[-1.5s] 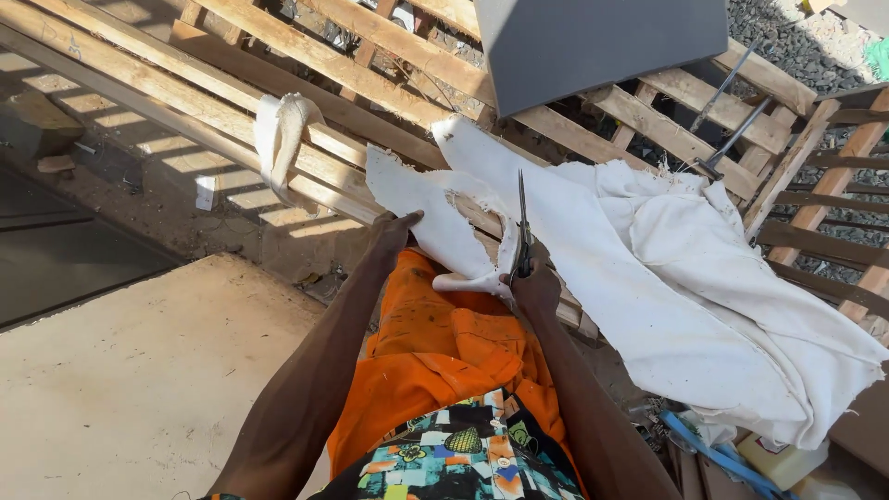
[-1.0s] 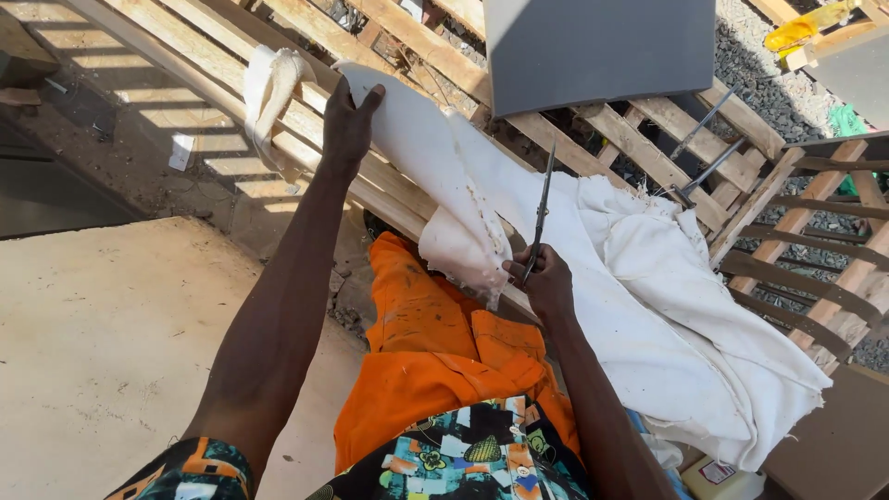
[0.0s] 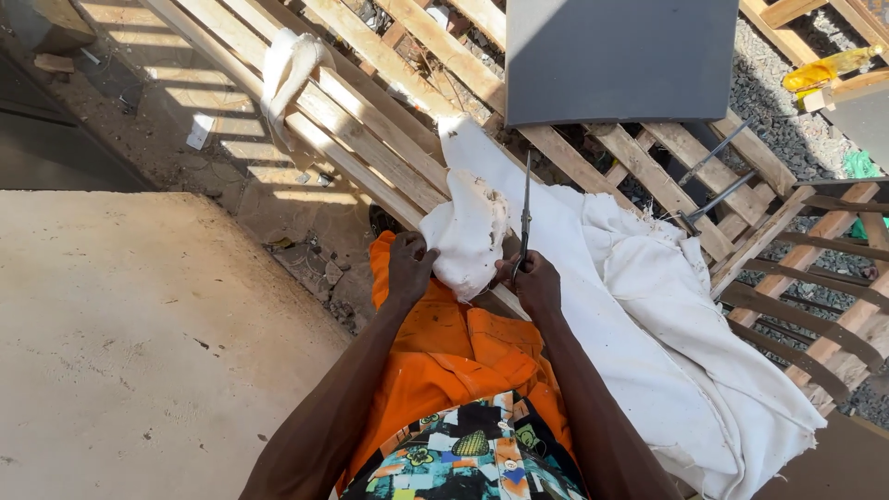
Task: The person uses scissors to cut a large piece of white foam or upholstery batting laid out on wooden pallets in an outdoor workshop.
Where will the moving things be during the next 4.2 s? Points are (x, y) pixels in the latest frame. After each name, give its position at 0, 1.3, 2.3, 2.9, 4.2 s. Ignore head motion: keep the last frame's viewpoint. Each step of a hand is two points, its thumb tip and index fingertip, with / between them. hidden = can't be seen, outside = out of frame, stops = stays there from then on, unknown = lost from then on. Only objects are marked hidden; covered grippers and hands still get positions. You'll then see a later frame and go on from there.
large black-handled scissors: (525, 222) (505, 298) (495, 296) (487, 299) (548, 231)
ragged strip of white batting: (465, 233) (468, 237) (469, 233) (470, 236) (439, 243)
left hand: (436, 247)/(427, 258) (473, 243)/(463, 257) (479, 275)/(464, 281) (475, 290)/(460, 292) (385, 322)/(364, 334)
right hand: (495, 263)/(511, 265) (513, 316)/(503, 351) (487, 317)/(499, 349) (487, 316)/(492, 349) (508, 261)/(527, 275)

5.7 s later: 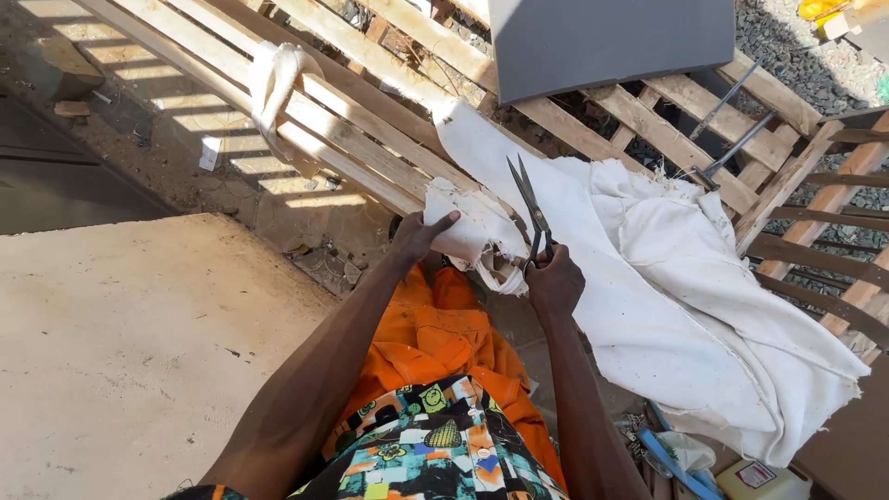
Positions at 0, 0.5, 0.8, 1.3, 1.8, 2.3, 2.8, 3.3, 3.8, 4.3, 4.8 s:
large black-handled scissors: (538, 219) (514, 318) (491, 287) (497, 289) (492, 289) (493, 290) (494, 286) (486, 277) (487, 260) (480, 251) (481, 255)
ragged strip of white batting: (475, 231) (471, 225) (467, 218) (465, 220) (457, 218) (461, 220) (454, 210) (455, 211) (459, 213) (457, 211) (451, 209)
left hand: (459, 216)/(444, 222) (460, 232)/(457, 219) (463, 227)/(456, 213) (461, 219)/(453, 211) (449, 210)/(442, 210) (442, 197)/(434, 189) (436, 182)/(433, 190) (442, 186)/(436, 197) (446, 186)/(443, 194) (475, 214)/(460, 211) (466, 196)/(454, 197)
right hand: (523, 262)/(542, 262) (529, 350)/(524, 379) (501, 311)/(489, 344) (512, 306)/(490, 345) (510, 307)/(486, 347) (512, 306)/(488, 346) (518, 309)/(490, 350) (507, 291)/(472, 330) (486, 276)/(479, 307) (483, 267)/(469, 300) (476, 277)/(471, 308)

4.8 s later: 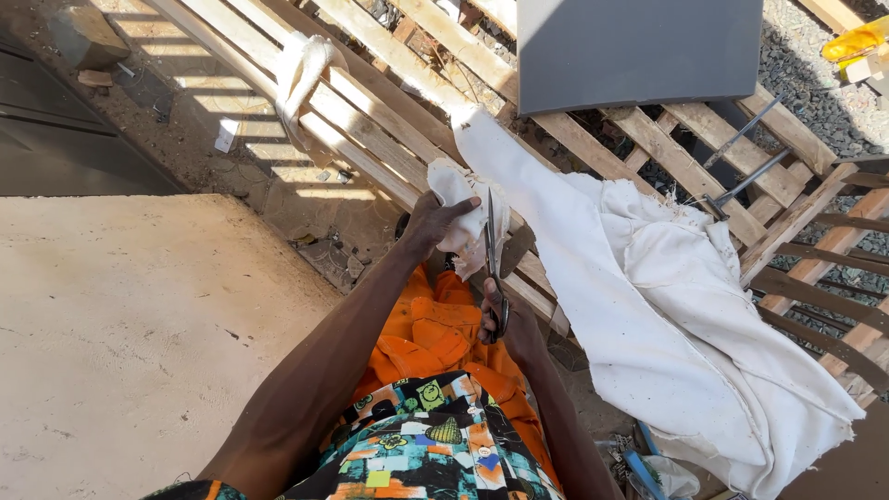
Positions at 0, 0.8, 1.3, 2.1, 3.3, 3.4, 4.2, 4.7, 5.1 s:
large black-handled scissors: (493, 261) (498, 237) (507, 227) (519, 203) (456, 135) (443, 126) (493, 360) (493, 392) (599, 405)
ragged strip of white batting: (467, 212) (476, 207) (482, 211) (475, 205) (329, 73) (329, 82) outside (318, 101) (318, 101)
left hand: (484, 201)/(471, 201) (497, 198)/(485, 197) (505, 205)/(493, 201) (493, 204)/(481, 201) outside outside outside (464, 111)/(459, 112) (518, 279)/(510, 285)
right hand: (486, 282)/(477, 313) (499, 265)/(478, 291) (512, 251)/(487, 279) (523, 224)/(501, 260) (408, 168)/(432, 183) (400, 158)/(425, 173) (460, 376)/(490, 387) (462, 383)/(463, 397) (559, 395)/(556, 407)

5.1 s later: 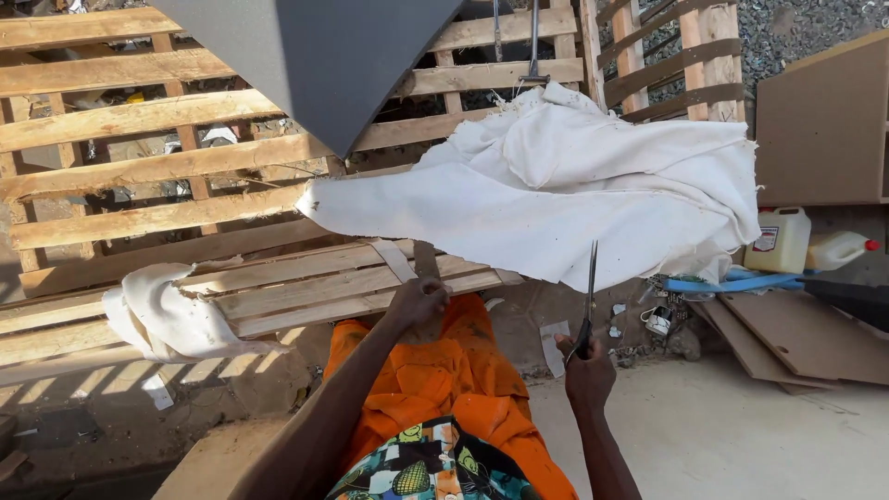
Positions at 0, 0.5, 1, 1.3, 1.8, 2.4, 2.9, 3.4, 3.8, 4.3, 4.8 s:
large black-handled scissors: (588, 312) (695, 253) (641, 268) (647, 250) (722, 166) (574, 275) (586, 293) (578, 411) (548, 392) (531, 371) (539, 342)
large white batting sheet: (569, 187) (567, 193) (570, 193) (575, 192) (590, 166) (521, 222) (524, 214) (518, 215) (520, 212) (522, 215) (524, 207)
left hand: (447, 288)/(447, 296) (519, 251)/(521, 268) (574, 265)/(571, 283) (593, 265)/(583, 280) (402, 110)/(389, 132) (336, 324)/(348, 334) (526, 322)/(514, 337) (530, 335)/(523, 343) (529, 338)/(518, 351) (527, 340)/(516, 358) (522, 349)/(510, 365)
right hand: (556, 336)/(565, 343) (663, 273)/(673, 287) (622, 260)/(604, 283) (622, 247)/(617, 251) (676, 196)/(683, 200) (555, 309)/(568, 313) (561, 331)/(572, 335) (603, 425)/(577, 464) (572, 406)/(535, 438) (541, 387)/(520, 412) (553, 351)/(523, 386)

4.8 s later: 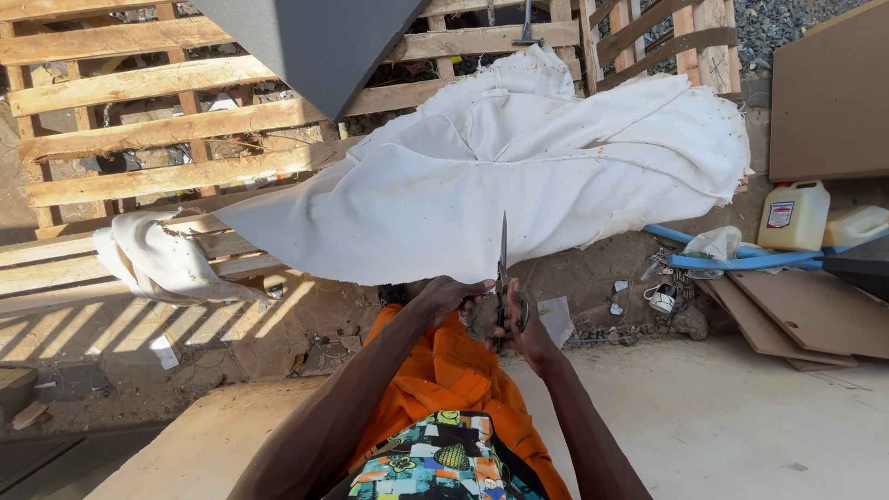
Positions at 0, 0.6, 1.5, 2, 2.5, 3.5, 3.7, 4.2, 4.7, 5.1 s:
large black-handled scissors: (501, 275) (501, 258) (503, 232) (503, 219) (515, 196) (535, 192) (521, 183) (516, 187) (530, 183) (539, 169)
large white batting sheet: (511, 167) (501, 163) (487, 166) (468, 173) (497, 162) (543, 139) (539, 137) (484, 147) (477, 155) (478, 155)
left hand: (488, 286)/(476, 303) (484, 285)/(469, 302) (494, 290)/(476, 305) (494, 295)/(477, 308) (502, 280)/(485, 299) (494, 260)/(491, 293) (502, 263)/(494, 296) (472, 288)/(460, 317) (495, 233)/(497, 247) (478, 182)/(501, 182)
right hand: (512, 281)/(487, 321) (504, 266)/(494, 301) (510, 225)/(499, 261) (511, 204)/(500, 250) (531, 178)/(513, 227) (558, 171)/(543, 234) (542, 162)/(530, 217) (531, 165)/(533, 210) (544, 181)/(565, 214) (556, 160)/(580, 189)

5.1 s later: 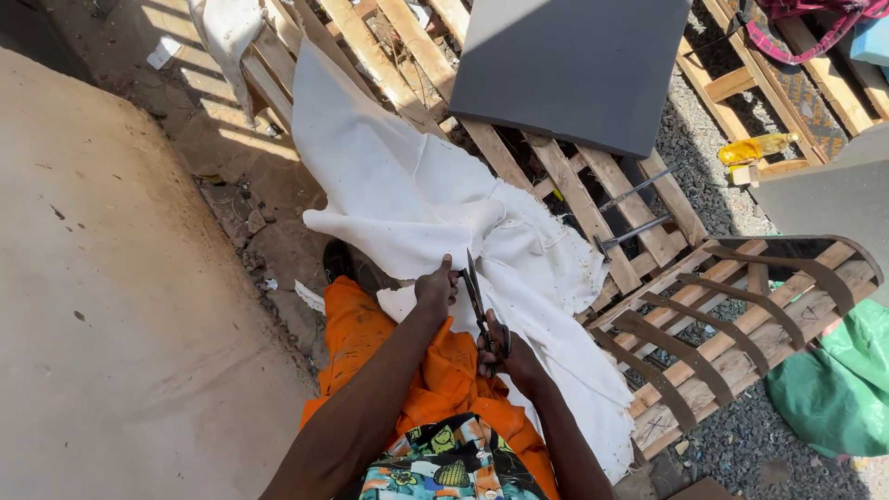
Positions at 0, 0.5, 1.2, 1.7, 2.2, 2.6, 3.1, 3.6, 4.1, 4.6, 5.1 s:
large black-handled scissors: (476, 303) (475, 290) (479, 297) (471, 304) (456, 293) (454, 288) (448, 277) (447, 261) (446, 256) (444, 256) (440, 276)
large white batting sheet: (465, 243) (455, 237) (459, 243) (458, 258) (458, 256) (453, 255) (450, 253) (448, 250) (439, 258) (441, 255) (462, 260)
left hand: (446, 258)/(457, 279) (461, 270)/(457, 287) (457, 278)/(436, 293) (460, 291)/(418, 316) (428, 310)/(425, 313) (421, 315)/(420, 313) (415, 317)/(414, 313) (406, 320)/(406, 314) (394, 327)/(396, 322) (360, 348)/(359, 339) (435, 254)/(430, 262)
right hand: (489, 313)/(478, 351) (493, 296)/(475, 338) (488, 307)/(498, 341) (499, 297)/(480, 360) (476, 289)/(458, 338) (478, 277)/(450, 330) (474, 262)/(444, 317) (467, 246)/(444, 295) (462, 243)/(448, 281) (453, 252)/(446, 286) (443, 286)/(446, 319)

